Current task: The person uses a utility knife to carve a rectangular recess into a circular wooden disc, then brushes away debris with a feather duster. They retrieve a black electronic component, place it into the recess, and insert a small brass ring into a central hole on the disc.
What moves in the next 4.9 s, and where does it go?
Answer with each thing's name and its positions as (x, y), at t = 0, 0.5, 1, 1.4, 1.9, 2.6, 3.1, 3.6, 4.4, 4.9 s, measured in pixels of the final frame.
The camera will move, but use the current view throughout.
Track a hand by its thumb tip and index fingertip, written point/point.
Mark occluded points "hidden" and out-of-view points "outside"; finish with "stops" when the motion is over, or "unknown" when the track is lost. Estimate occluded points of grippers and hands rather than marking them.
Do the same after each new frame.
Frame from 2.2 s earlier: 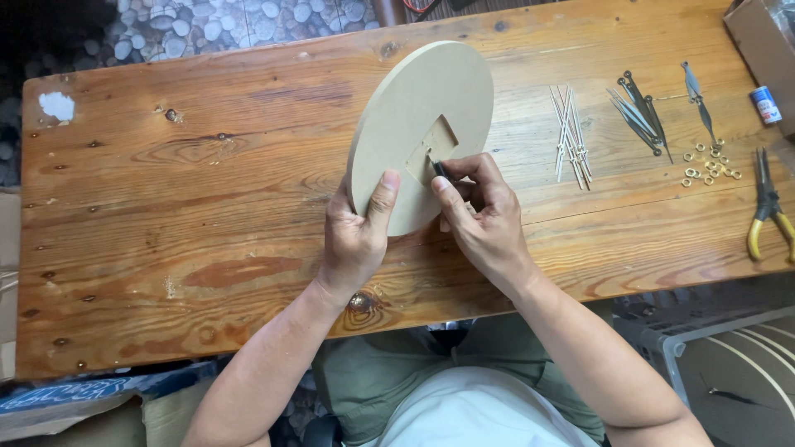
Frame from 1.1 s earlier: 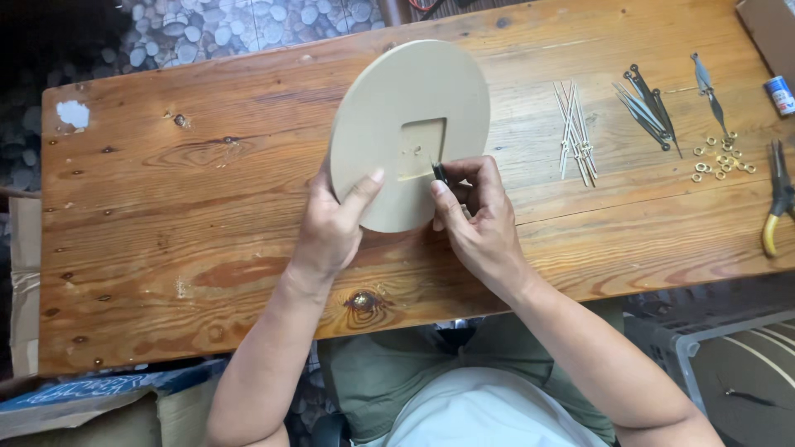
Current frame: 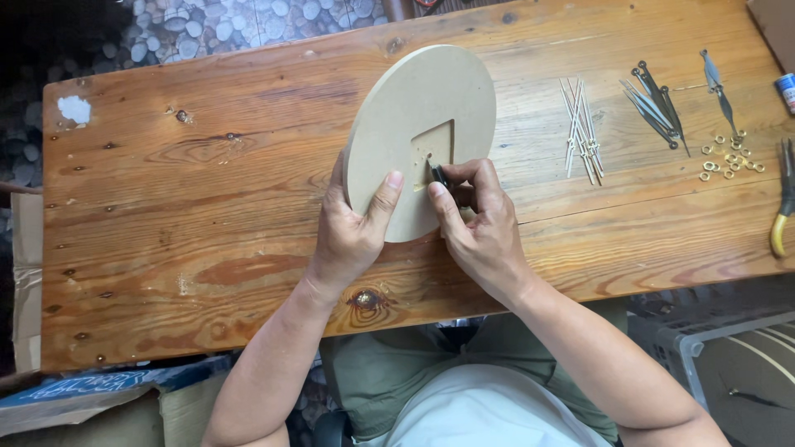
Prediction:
round wooden disc with square recess: (420, 143) (421, 144) (422, 145) (424, 144) (421, 143) (422, 142) (391, 153) (422, 130) stops
yellow and black utility knife: (448, 191) (460, 191) (463, 202) (472, 218) (472, 220) (470, 221) (455, 224) (463, 196) (460, 191) (457, 193)
left hand: (393, 172)/(391, 149) (395, 171)/(391, 153) (394, 174)/(390, 158) (395, 174)/(391, 158) (397, 173)/(393, 156) (396, 175)/(391, 152) (369, 152)/(380, 163) (392, 158)/(405, 163) (393, 162)/(404, 168) (391, 159)/(403, 170)
right hand: (438, 187)/(443, 178) (447, 185)/(445, 174) (450, 185)/(447, 176) (453, 174)/(447, 175) (451, 177)/(446, 180) (451, 176)/(443, 179) (438, 186)/(430, 183) (447, 180)/(448, 168) (441, 181)/(446, 167) (438, 179)/(448, 162)

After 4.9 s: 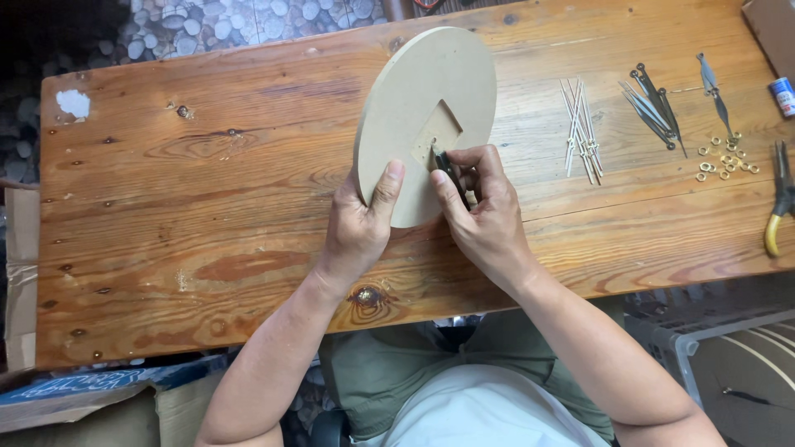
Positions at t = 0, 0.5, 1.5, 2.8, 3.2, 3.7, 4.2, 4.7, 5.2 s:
round wooden disc with square recess: (425, 127) (428, 129) (429, 130) (433, 133) (442, 134) (421, 127) (429, 129) (435, 129) (428, 126)
yellow and black utility knife: (460, 190) (471, 189) (477, 203) (470, 174) (476, 184) (487, 183) (475, 184) (470, 213) (471, 207)
left hand: (396, 154)/(407, 165) (397, 154)/(406, 166) (401, 159)/(407, 171) (406, 171)/(414, 165) (403, 180)/(410, 141) (394, 158)/(402, 164) (401, 166)/(408, 165) (408, 177)/(415, 164) (397, 170)/(400, 147)
right hand: (440, 177)/(451, 159) (452, 169)/(458, 158) (465, 162)/(451, 163) (462, 162)/(460, 156) (464, 160)/(460, 161) (469, 168)/(468, 157) (455, 167)/(457, 159) (451, 164)/(446, 161) (453, 163)/(449, 158)

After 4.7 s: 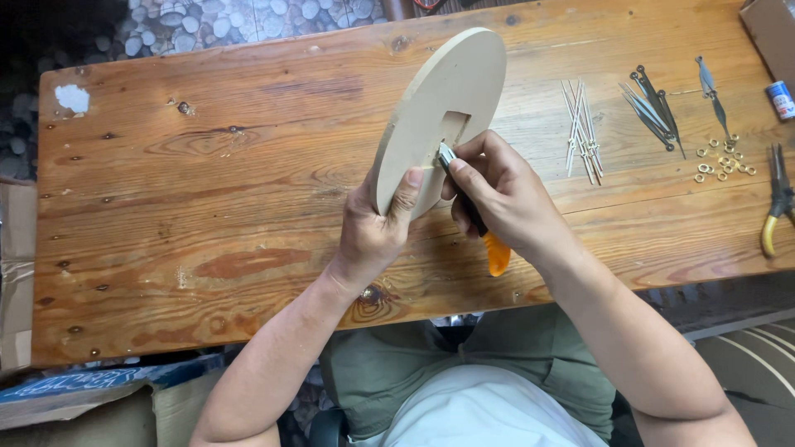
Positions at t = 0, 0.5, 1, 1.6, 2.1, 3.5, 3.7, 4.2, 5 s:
yellow and black utility knife: (473, 211) (474, 205) (476, 198) (482, 212) (486, 183) (512, 142) (508, 149) (509, 148) (483, 177)
left hand: (412, 174)/(419, 162) (401, 167)/(405, 144) (405, 163)/(405, 142) (409, 174)/(406, 140) (406, 170)/(405, 136) (409, 168)/(408, 132) (409, 169)/(409, 136) (410, 172)/(409, 139) (405, 167)/(397, 131)
right hand: (455, 162)/(449, 159) (457, 161)/(452, 157) (455, 165)/(455, 165) (464, 159)/(458, 162) (457, 174)/(462, 168) (481, 144)/(460, 139) (478, 149)/(459, 145) (473, 150)/(458, 144) (461, 155)/(465, 147)

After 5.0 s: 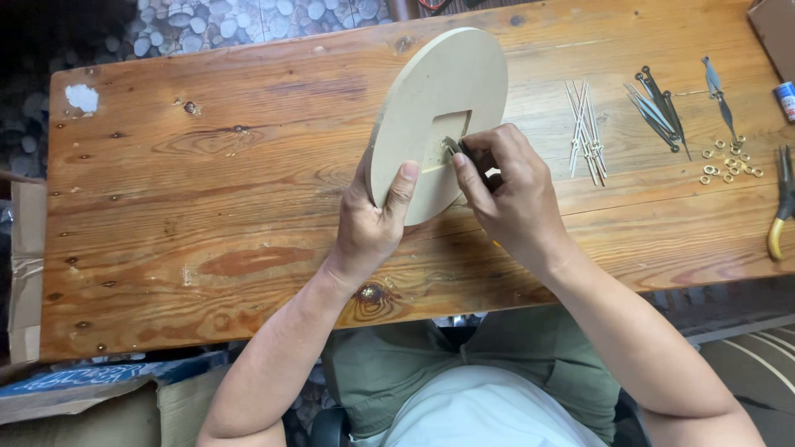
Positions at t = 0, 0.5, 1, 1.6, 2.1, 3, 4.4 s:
yellow and black utility knife: (484, 176) (482, 175) (489, 164) (481, 213) (491, 213) (491, 170) (515, 133)
left hand: (406, 166)/(399, 130) (404, 162)/(402, 132) (404, 165)/(402, 135) (412, 177)/(412, 147) (422, 184)/(422, 157) (417, 179)/(416, 144) (411, 171)/(407, 142)
right hand: (462, 154)/(466, 147) (453, 159)/(453, 148) (470, 149)/(464, 140) (458, 163)/(455, 164) (465, 164)/(455, 170) (462, 155)/(468, 149) (470, 138)/(452, 136)

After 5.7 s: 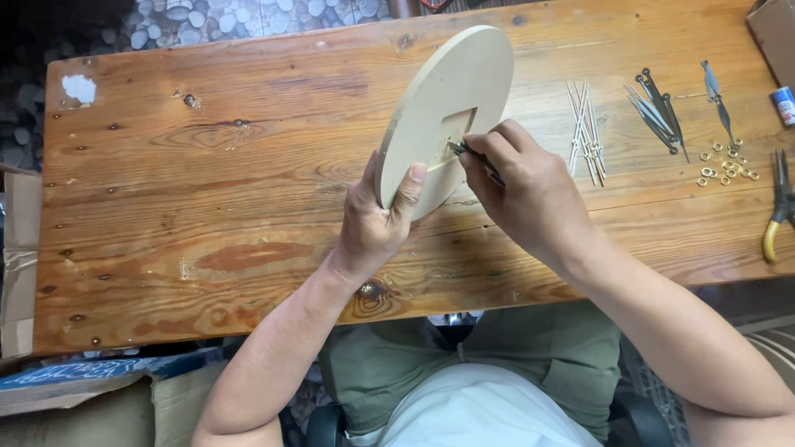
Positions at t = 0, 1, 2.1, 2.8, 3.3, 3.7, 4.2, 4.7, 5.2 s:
yellow and black utility knife: (492, 171) (488, 205) (521, 121) (512, 133) (487, 161) (489, 204) (486, 183) (501, 142) (500, 148)
left hand: (417, 174)/(415, 156) (416, 178)/(416, 147) (414, 169)/(411, 147) (414, 169)/(412, 154) (411, 169)/(413, 145) (413, 172)/(414, 141) (412, 171)/(412, 139) (405, 165)/(403, 134) (405, 164)/(404, 137)
right hand: (467, 156)/(468, 144) (462, 149)/(453, 158) (487, 133)/(453, 130) (472, 139)/(461, 124) (467, 153)/(465, 144) (460, 150)/(451, 156) (455, 155)/(459, 147) (476, 140)/(461, 131) (467, 144)/(458, 139)

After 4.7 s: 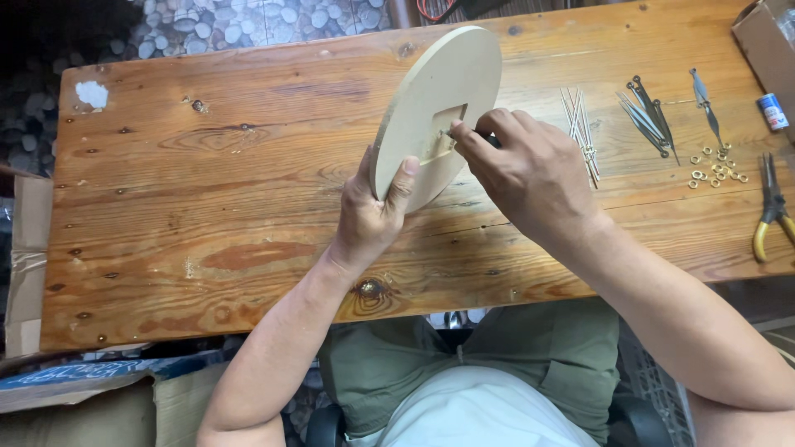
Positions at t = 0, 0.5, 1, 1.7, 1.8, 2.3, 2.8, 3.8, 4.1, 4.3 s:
round wooden disc with square recess: (436, 119) (435, 119) (439, 119) (437, 120) (437, 121) (438, 121) (426, 116) (416, 122) stops
yellow and black utility knife: (497, 143) (496, 149) (487, 196) (519, 133) (517, 130) (511, 124) (503, 137) (553, 166) (747, 171) outside
left hand: (405, 166)/(404, 136) (405, 164)/(405, 139) (409, 168)/(410, 145) (407, 163)/(411, 141) (406, 163)/(409, 140) (406, 165)/(406, 135) (389, 149)/(387, 124) (378, 139)/(374, 127) (379, 144)/(366, 114) (383, 143)/(371, 111)
right hand: (473, 141)/(459, 133) (464, 145)/(456, 140) (456, 147)/(449, 151) (475, 137)/(467, 131) (474, 133)/(460, 132) (471, 131)/(454, 129) (476, 139)/(484, 122) (536, 168)/(541, 133) (725, 173)/(740, 132) outside

